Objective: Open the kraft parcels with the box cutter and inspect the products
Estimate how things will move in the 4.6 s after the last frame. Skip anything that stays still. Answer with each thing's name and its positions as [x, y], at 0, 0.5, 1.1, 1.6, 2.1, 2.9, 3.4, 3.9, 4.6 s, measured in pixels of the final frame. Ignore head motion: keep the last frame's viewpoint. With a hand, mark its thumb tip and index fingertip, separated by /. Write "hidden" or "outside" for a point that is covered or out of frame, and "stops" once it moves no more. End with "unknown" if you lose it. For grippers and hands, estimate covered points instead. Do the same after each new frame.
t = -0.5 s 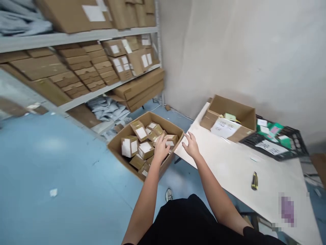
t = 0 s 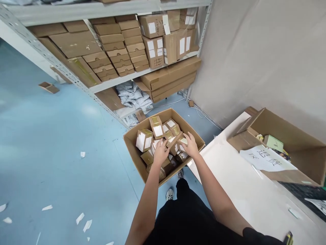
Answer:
black and yellow box cutter: [289, 239] [289, 239] [289, 239] [289, 239] [289, 239] [289, 239] [289, 239] [289, 239] [284, 215]
small kraft parcel with white label: [182, 144] [184, 142] [185, 145] [184, 145] [176, 138] [206, 136] [245, 188] [243, 187] [241, 189]
left hand: [168, 148]/[167, 140] [191, 146]/[188, 142] [183, 147]/[180, 142] [190, 151]/[183, 145] [178, 147]/[174, 139] [204, 160]/[208, 145] [248, 212]/[255, 198] [251, 201]/[261, 185] [248, 198]/[256, 183]
right hand: [183, 143]/[183, 134] [189, 139]/[187, 134] [191, 147]/[189, 141] [191, 147]/[187, 142] [182, 143]/[178, 138] [212, 160]/[212, 148] [251, 212]/[253, 198] [275, 221]/[281, 210] [278, 217]/[281, 213]

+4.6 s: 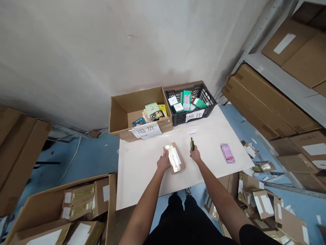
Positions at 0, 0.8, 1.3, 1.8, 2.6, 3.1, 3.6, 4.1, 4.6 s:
black and yellow box cutter: [192, 145] [181, 169] [188, 153] [195, 143] [197, 156] [192, 154] [194, 140] [198, 139] [195, 148]
small kraft parcel with white label: [174, 157] [175, 156] [175, 156] [177, 156] [177, 154] [179, 153] [187, 154] [177, 152] [176, 152]
left hand: [172, 167]/[168, 150] [173, 166]/[169, 148] [176, 165]/[170, 150] [180, 163]/[178, 153] [182, 158]/[179, 151] [173, 154]/[171, 148] [177, 163]/[179, 152] [182, 158]/[174, 149] [178, 157]/[173, 149]
right hand: [191, 151]/[192, 145] [183, 178]/[180, 168] [184, 158]/[192, 149] [194, 144]/[193, 145] [195, 155]/[198, 159] [189, 158]/[192, 158] [188, 143]/[192, 143] [195, 139]/[197, 141] [190, 144]/[194, 148]

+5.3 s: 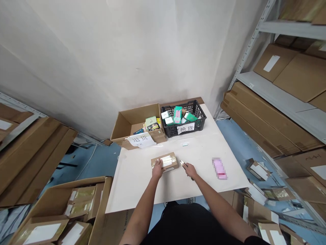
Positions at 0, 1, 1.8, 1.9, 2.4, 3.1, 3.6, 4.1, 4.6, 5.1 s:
black and yellow box cutter: [185, 168] [170, 165] [139, 178] [142, 174] [138, 162] [150, 181] [147, 171] [146, 168] [158, 180] [166, 188]
small kraft parcel with white label: [165, 163] [158, 165] [132, 173] [134, 172] [141, 174] [141, 170] [145, 172] [145, 173] [147, 172] [148, 171]
right hand: [182, 164]/[185, 169] [168, 159]/[170, 162] [134, 172]/[140, 173] [138, 169]/[142, 171] [136, 163]/[139, 162] [150, 186]/[151, 186] [145, 173]/[148, 172] [145, 171]/[147, 168] [160, 184]/[159, 180] [163, 179]/[165, 182]

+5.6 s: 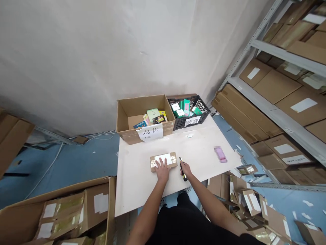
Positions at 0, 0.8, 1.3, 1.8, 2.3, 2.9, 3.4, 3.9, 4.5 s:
black and yellow box cutter: [183, 169] [187, 171] [169, 153] [176, 165] [179, 167] [178, 169] [188, 179] [193, 168] [199, 157]
small kraft parcel with white label: [164, 161] [163, 161] [160, 162] [159, 162] [159, 160] [159, 160] [161, 160] [167, 161] [173, 165]
left hand: [171, 166]/[165, 157] [168, 162]/[164, 155] [159, 174]/[157, 168] [160, 169]/[160, 157] [165, 164]/[159, 156] [164, 165]/[160, 157] [158, 162]/[156, 154] [167, 164]/[158, 161] [172, 164]/[167, 169]
right hand: [180, 160]/[181, 165] [183, 162]/[184, 169] [164, 150]/[167, 151] [168, 165]/[172, 164] [176, 157]/[177, 164] [174, 162]/[176, 169] [185, 172]/[186, 175] unknown

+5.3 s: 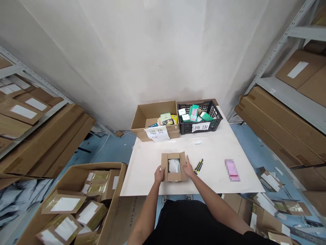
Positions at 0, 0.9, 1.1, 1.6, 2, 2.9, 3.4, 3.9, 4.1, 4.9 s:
small kraft parcel with white label: [174, 167] [175, 169] [175, 166] [177, 162] [176, 161] [173, 161] [173, 161] [173, 155] [172, 155] [158, 161]
small green and white product box: hidden [173, 172] [173, 172] [173, 172] [173, 172] hidden hidden hidden [172, 157] [177, 155]
left hand: [164, 168]/[163, 167] [174, 186]/[174, 179] [174, 183]/[173, 181] [173, 179]/[174, 178] stops
right hand: [183, 165]/[185, 155] [179, 161]/[175, 150] [179, 160]/[177, 150] [179, 174]/[171, 162] [176, 172]/[169, 160] [170, 162]/[170, 154] [171, 162]/[170, 157] [171, 159]/[169, 153] [170, 154]/[167, 148] [179, 160]/[178, 149]

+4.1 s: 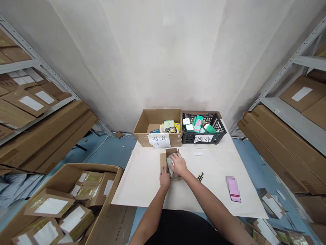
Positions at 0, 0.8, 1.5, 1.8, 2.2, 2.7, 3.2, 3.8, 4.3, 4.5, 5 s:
small kraft parcel with white label: [171, 164] [156, 169] stops
small green and white product box: [173, 167] [178, 166] [181, 167] [180, 166] [177, 166] [178, 166] [178, 167] [177, 168] [176, 169] [176, 170] [179, 170]
pink bottle with silver cap: hidden hidden hidden hidden hidden hidden hidden [177, 166] [176, 166] [177, 166] [181, 153]
left hand: [169, 177]/[170, 171] [152, 180]/[154, 173] [182, 169]/[181, 158] [178, 167]/[181, 158] [176, 158]/[170, 152] [179, 163]/[178, 160] [178, 164]/[177, 162] [175, 164]/[178, 161] [175, 174]/[177, 161] stops
right hand: [171, 163]/[169, 156] [179, 170]/[178, 158] [181, 180]/[182, 172] [179, 172]/[181, 162] [178, 172]/[180, 167] [181, 166]/[183, 159] [182, 165]/[179, 163] [178, 170]/[178, 166] [177, 170]/[177, 163] [177, 170]/[178, 164] [181, 150]/[184, 144]

